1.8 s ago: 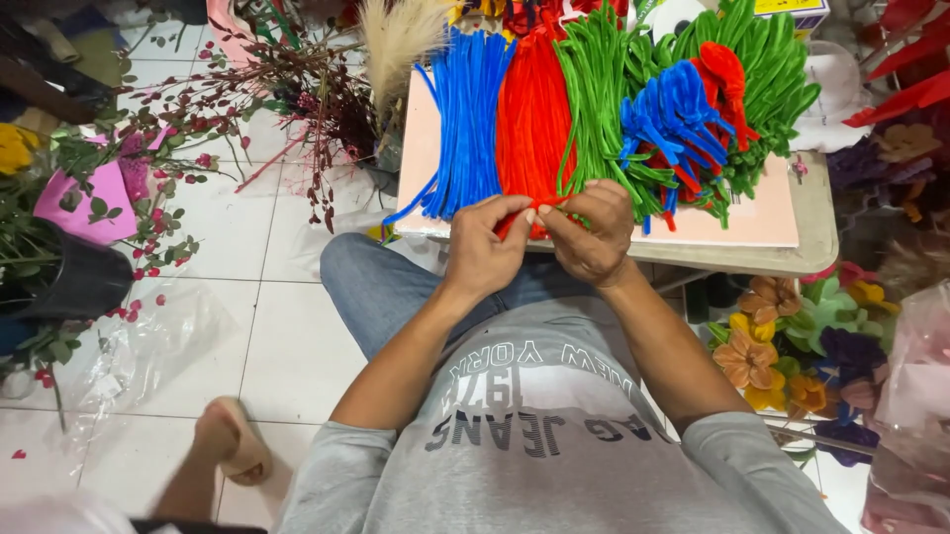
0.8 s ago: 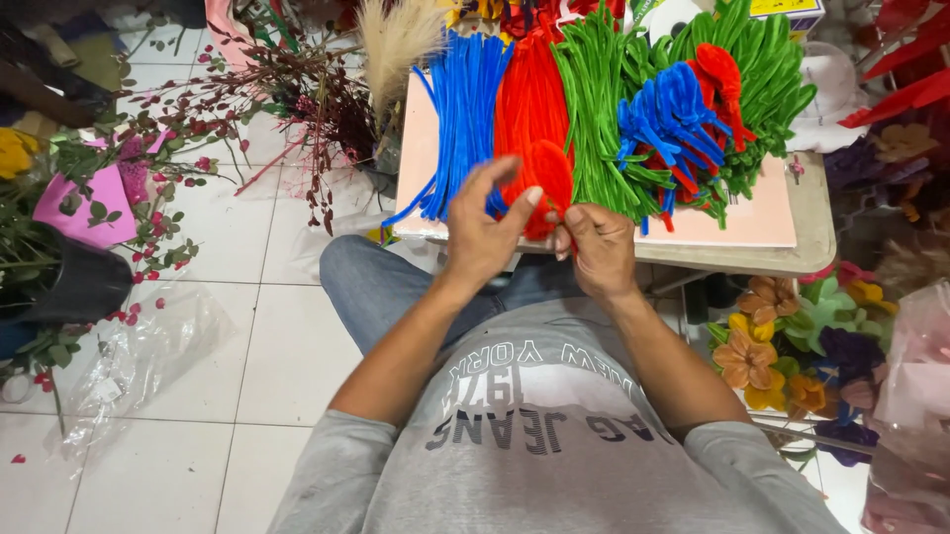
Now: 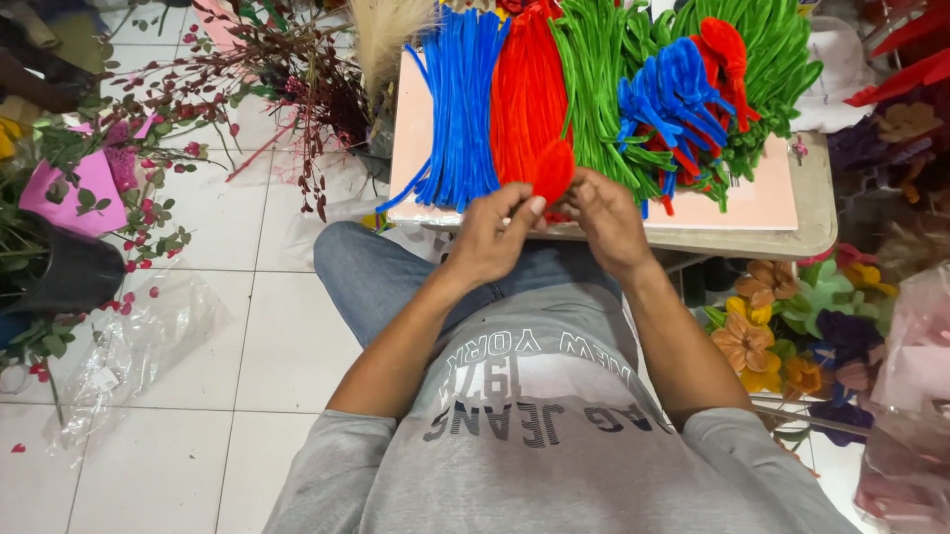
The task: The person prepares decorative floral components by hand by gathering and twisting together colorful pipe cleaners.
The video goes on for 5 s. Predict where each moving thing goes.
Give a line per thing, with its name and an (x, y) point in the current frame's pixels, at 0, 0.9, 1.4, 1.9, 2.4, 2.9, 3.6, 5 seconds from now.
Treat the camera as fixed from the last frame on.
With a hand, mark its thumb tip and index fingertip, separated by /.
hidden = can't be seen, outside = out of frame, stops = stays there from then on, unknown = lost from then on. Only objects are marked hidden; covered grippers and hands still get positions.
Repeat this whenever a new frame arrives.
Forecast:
red pipe cleaner petal: (552, 175) (544, 217) (546, 228) (558, 222) (569, 218) (569, 225) (559, 189) (540, 227)
left hand: (542, 200)/(546, 211) (542, 210)/(545, 217) (546, 219)/(548, 227) (552, 242)/(550, 232) (555, 258)/(555, 242) (562, 259)/(560, 255) (525, 212)/(528, 215) (537, 184)/(557, 199)
right hand: (577, 184)/(550, 175) (559, 187)/(554, 187) (549, 197)/(546, 197) (564, 181)/(562, 196) (579, 172)/(579, 196) (572, 181)/(571, 206) (553, 204)/(541, 212) (531, 229)/(518, 267)

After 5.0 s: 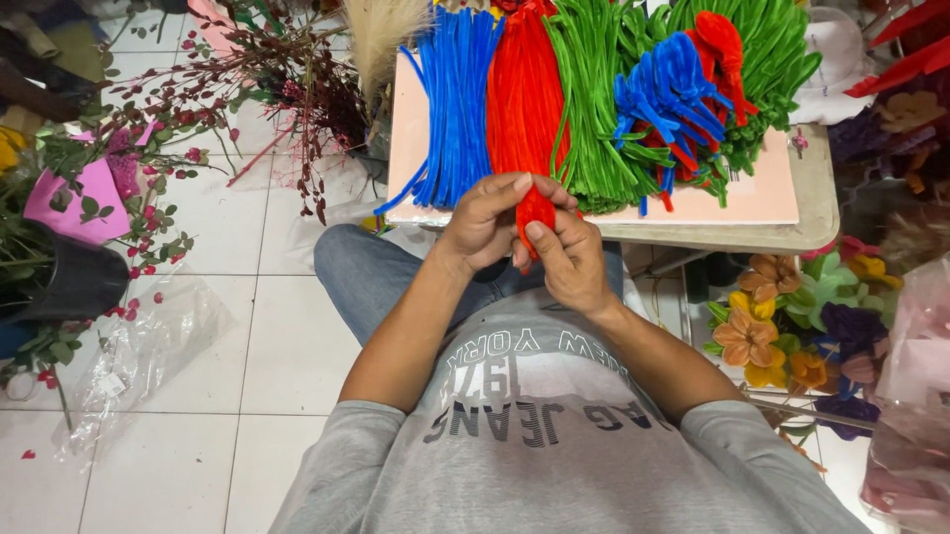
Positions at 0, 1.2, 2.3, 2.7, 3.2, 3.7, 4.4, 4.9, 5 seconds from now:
red pipe cleaner petal: (534, 218) (532, 216) (526, 238) (525, 211) (519, 193) (521, 180) (527, 177) (524, 200) (522, 200)
left hand: (531, 174)/(551, 189) (539, 186)/(526, 214) (521, 203)/(545, 228) (509, 166)/(535, 186) (524, 185)/(522, 217) (534, 194)/(525, 214) (537, 194)/(526, 207) (529, 157)/(537, 175) (522, 152)/(532, 162)
right hand: (525, 221)/(514, 259) (511, 232)/(504, 259) (512, 252)/(505, 283) (513, 237)/(502, 242) (507, 227)/(510, 234) (525, 222)/(528, 236) (508, 243)/(512, 215) (521, 235)/(523, 245) (522, 231)/(523, 240)

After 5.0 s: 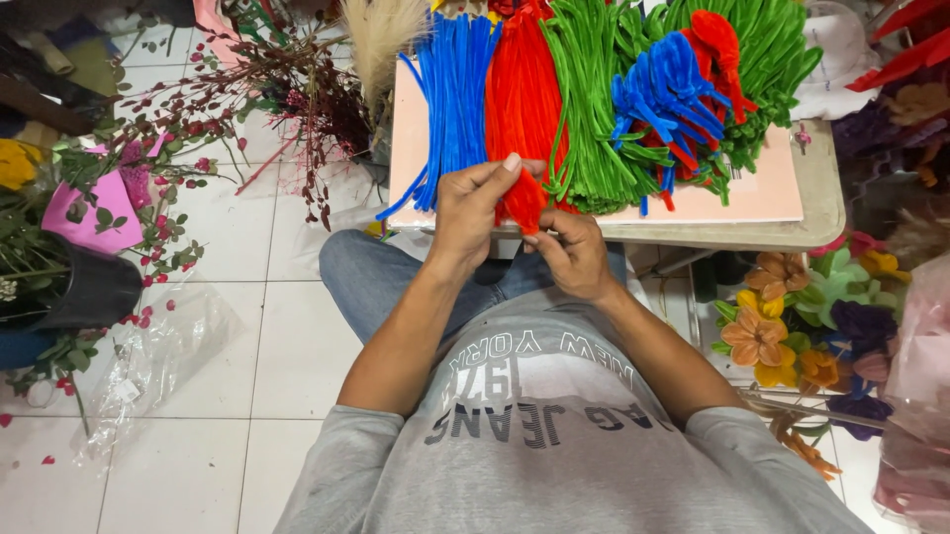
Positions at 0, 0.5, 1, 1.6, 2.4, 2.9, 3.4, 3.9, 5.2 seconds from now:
red pipe cleaner petal: (524, 200) (530, 215) (531, 221) (519, 183) (534, 188) (640, 89) (725, 38) (727, 20) (727, 20)
left hand: (523, 153)/(534, 163) (517, 177)/(552, 185) (522, 180)/(540, 193) (538, 177)/(539, 197) (547, 180)/(550, 199) (525, 188)/(531, 185) (549, 213)/(556, 216) (522, 187)/(524, 185) (437, 110)/(424, 109)
right hand: (525, 231)/(527, 240) (525, 236)/(515, 240) (524, 240)/(514, 248) (518, 232)/(514, 237) (537, 230)/(538, 226) (640, 163)/(638, 158) (756, 77)/(745, 71) (692, 98)/(689, 90) (532, 227)/(526, 217)

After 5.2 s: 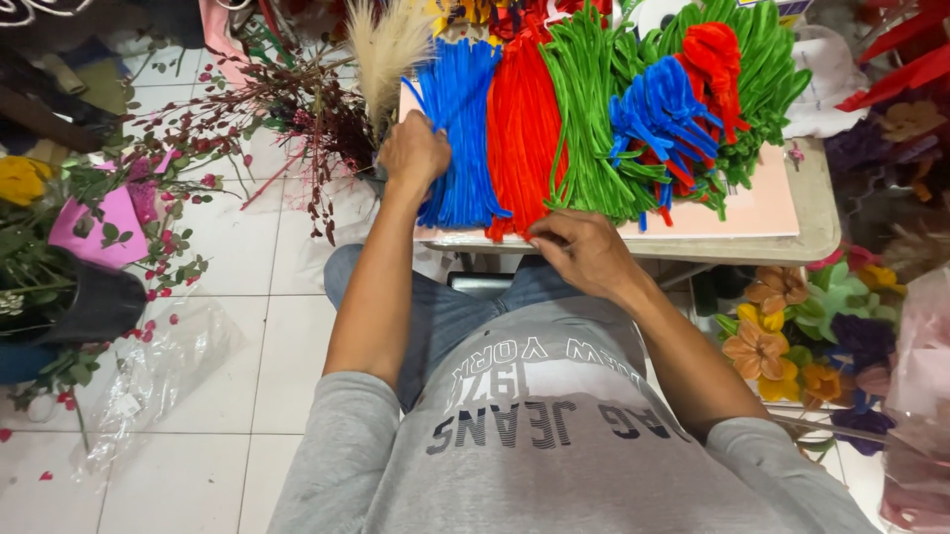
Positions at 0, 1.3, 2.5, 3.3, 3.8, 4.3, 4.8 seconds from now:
small bunch of blue pipe cleaners: (441, 131) (463, 119) (530, 153) (499, 144) (556, 195) (571, 185) (568, 187)
single blue pipe cleaner: hidden (485, 142) (519, 141) (521, 129) stops
left hand: (441, 132)/(428, 131) (486, 124)/(483, 119) (537, 171)/(542, 180) (514, 166)/(515, 152) (524, 247)/(534, 235) (546, 216)/(555, 205) (541, 209)/(551, 200)
right hand: (532, 243)/(526, 233) (529, 218)/(525, 201) (523, 205)/(519, 204) (511, 254)/(517, 226) (567, 178)/(555, 178) (560, 178)/(553, 184) (551, 185)/(547, 186)

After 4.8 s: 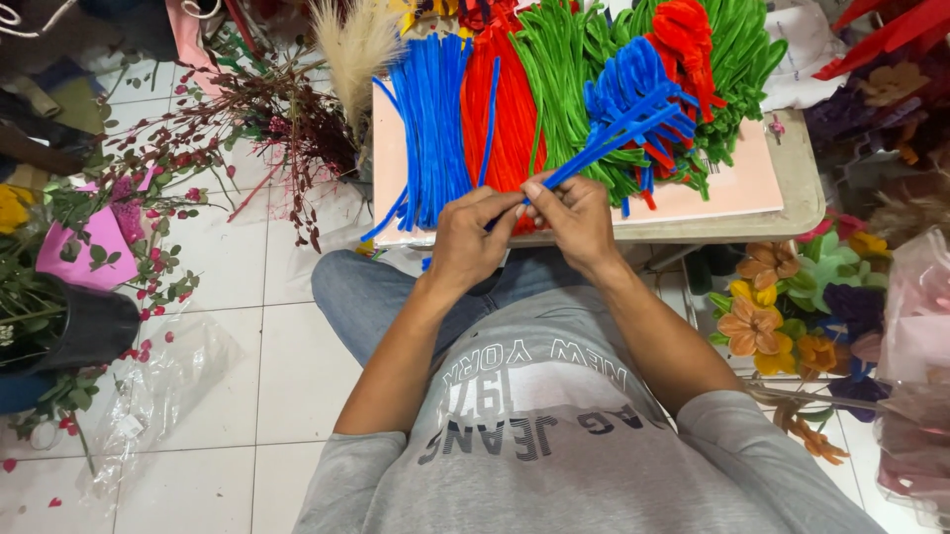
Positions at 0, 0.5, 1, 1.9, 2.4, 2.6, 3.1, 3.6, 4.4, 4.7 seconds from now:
small bunch of blue pipe cleaners: (546, 184) (539, 208) (537, 201) (515, 199) (522, 188) (523, 199) (523, 215) (517, 214) (520, 219) (525, 226)
left hand: (521, 209)/(530, 199) (523, 231)/(527, 233) (519, 218)/(522, 209) (504, 206)/(508, 197) (512, 199)/(515, 196) (517, 193)/(522, 193) (518, 206)/(523, 206) (515, 204)/(523, 205) (502, 205)/(507, 213) (499, 205)/(503, 208)
right hand: (529, 183)/(526, 184) (523, 215)/(515, 209) (525, 199)/(521, 191) (528, 209)/(518, 207) (526, 173)/(515, 166) (522, 167)/(509, 157) (514, 163)/(503, 153) (493, 170)/(490, 199) (509, 219)/(509, 243) (524, 209)/(513, 209)

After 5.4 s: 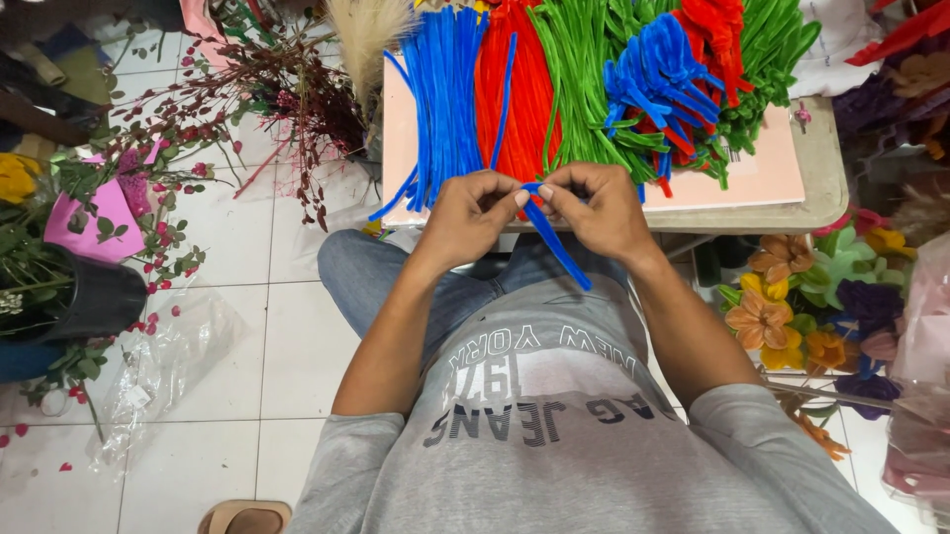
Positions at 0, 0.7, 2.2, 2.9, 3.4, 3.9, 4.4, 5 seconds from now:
small bunch of blue pipe cleaners: (542, 220) (535, 205) (523, 232) (499, 196) (503, 200) (531, 196) (543, 188) (560, 191)
left hand: (524, 195)/(528, 196) (523, 183)/(529, 185) (510, 217)/(489, 238) (484, 178)/(488, 176) (477, 171)/(474, 162) (520, 181)/(513, 161) (526, 200)/(522, 179) (541, 210)/(546, 201)
right hand: (541, 190)/(536, 190) (521, 208)/(521, 153) (532, 244)/(536, 274) (501, 231)/(495, 222) (518, 225)/(517, 212) (516, 207)/(516, 203) (528, 182)/(530, 193) (541, 169)/(544, 176)

